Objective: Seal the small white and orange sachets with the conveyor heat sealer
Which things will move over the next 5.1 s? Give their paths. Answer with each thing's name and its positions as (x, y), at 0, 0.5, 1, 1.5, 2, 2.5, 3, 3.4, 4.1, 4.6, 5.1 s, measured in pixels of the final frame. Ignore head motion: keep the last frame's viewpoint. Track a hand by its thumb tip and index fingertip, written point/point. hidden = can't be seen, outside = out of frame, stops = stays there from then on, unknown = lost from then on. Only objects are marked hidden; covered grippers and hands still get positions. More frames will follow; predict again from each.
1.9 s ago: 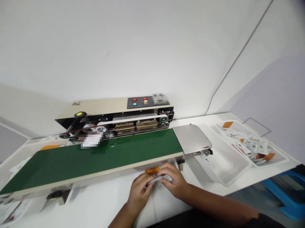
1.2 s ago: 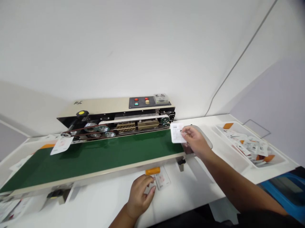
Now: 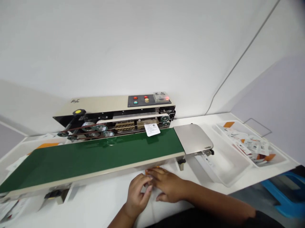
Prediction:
white printed sachet: (159, 180) (156, 181) (157, 181) (174, 153) (179, 121) (174, 123) (183, 121) (180, 122) (161, 128) stops
left hand: (150, 185)/(152, 181) (152, 185)/(154, 182) (156, 182)/(154, 184) (155, 183)/(155, 184) (154, 183)/(156, 183) (155, 183)/(156, 185) (154, 183)/(156, 186) (154, 182)/(155, 186) (153, 182)/(154, 187) (147, 180)/(149, 185) (150, 182)/(152, 182)
right hand: (156, 205)/(146, 183) (161, 185)/(157, 187) (159, 184)/(154, 178) (180, 152)/(178, 153) (181, 126)/(179, 124) (177, 130)/(175, 127) (185, 126)/(183, 120) (182, 127)/(179, 122) (176, 135)/(172, 127) (154, 192)/(148, 175) (156, 180)/(151, 179)

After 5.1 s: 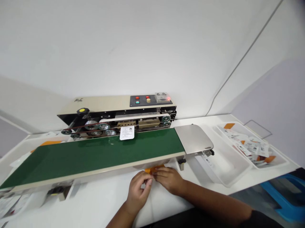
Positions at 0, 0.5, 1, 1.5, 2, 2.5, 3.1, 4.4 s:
orange sachet: (153, 170) (163, 176) (161, 176) (188, 115) (177, 118) (167, 125) (38, 153) (38, 153)
orange sachet: hidden (152, 170) (152, 170) (152, 170) (152, 170) (152, 170) (152, 170) (160, 170)
left hand: (151, 180)/(153, 181) (154, 179)/(153, 172) (151, 178)/(152, 182) (153, 181)/(154, 182) (153, 182)/(154, 183) (153, 181)/(154, 183) (155, 181)/(156, 181) (158, 176)/(161, 170)
right hand: (157, 179)/(151, 178) (165, 168)/(162, 170) (163, 176)/(169, 179) (190, 119)/(189, 115) (185, 122)/(183, 117) (177, 129)/(173, 123) (216, 116)/(216, 112) (193, 167)/(185, 164)

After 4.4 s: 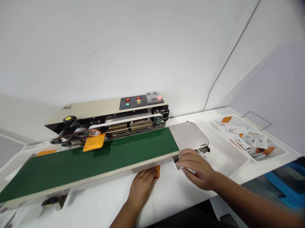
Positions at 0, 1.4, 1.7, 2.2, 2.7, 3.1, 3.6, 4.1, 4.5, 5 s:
orange sachet: (156, 172) (157, 187) (159, 189) (158, 186) (165, 148) (171, 116) (170, 123) (160, 127) stops
left hand: (155, 178)/(158, 171) (149, 184)/(152, 178) (153, 186)/(155, 181) (151, 184)/(149, 182) (147, 183)/(145, 176) (148, 184)/(148, 179) (149, 185)/(150, 182) (150, 186)/(151, 183) (151, 185)/(152, 184) (150, 182)/(150, 181)
right hand: (186, 169)/(176, 167) (158, 185)/(151, 180) (160, 185)/(155, 182) (160, 182)/(158, 181) (169, 142)/(169, 143) (176, 122)/(175, 116) (175, 129)/(173, 122) (172, 130)/(171, 123) (170, 186)/(161, 177) (166, 188)/(160, 170)

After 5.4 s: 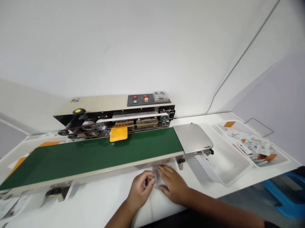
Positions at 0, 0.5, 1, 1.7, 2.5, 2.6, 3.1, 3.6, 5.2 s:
bunch of white and orange sachets: hidden hidden hidden hidden hidden hidden (249, 141) (249, 141) (233, 131)
left hand: (153, 179)/(153, 178) (149, 180)/(151, 184) (152, 178)/(153, 182) (152, 170)/(146, 165) (157, 175)/(154, 160) (156, 175)/(154, 160) (154, 171)/(151, 157) (155, 172)/(151, 158) unknown
right hand: (160, 188)/(156, 170) (146, 182)/(148, 175) (146, 181)/(147, 180) (167, 200)/(159, 188) (273, 172)/(275, 157) (271, 158)/(274, 145) (252, 154)/(251, 135) (255, 150)/(248, 136) (231, 138)/(229, 129)

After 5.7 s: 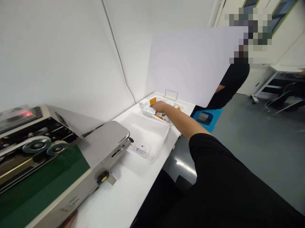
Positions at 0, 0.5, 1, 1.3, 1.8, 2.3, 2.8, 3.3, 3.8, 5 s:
bunch of white and orange sachets: (152, 110) (159, 104) (156, 95) (140, 103) outside outside outside outside stops
white printed sachet: hidden hidden hidden hidden hidden hidden outside outside (62, 213) outside
right hand: (151, 111)/(154, 112) (163, 108)/(161, 105) (158, 97)/(161, 97) (146, 106)/(146, 102) outside outside (101, 226)/outside (95, 225)/outside (68, 226)/(62, 217) outside

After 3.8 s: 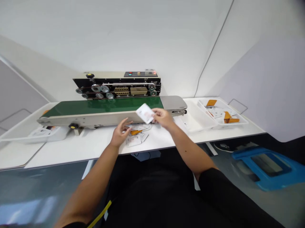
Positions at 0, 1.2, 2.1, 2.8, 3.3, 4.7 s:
white printed sachet: (145, 113) (135, 95) (135, 95) (135, 95) (135, 95) hidden
white printed sachet: hidden (139, 129) (131, 129) (123, 128) (146, 98) (80, 91)
left hand: (132, 128)/(128, 118) (135, 131)/(137, 128) (129, 126)/(129, 126) (133, 133)/(137, 130) (132, 133)/(134, 129) (131, 132)/(136, 128)
right hand: (151, 115)/(149, 112) (141, 128)/(136, 125) (139, 129)/(138, 129) (138, 124)/(138, 125) (159, 98)/(160, 99) (138, 134)/(132, 128)

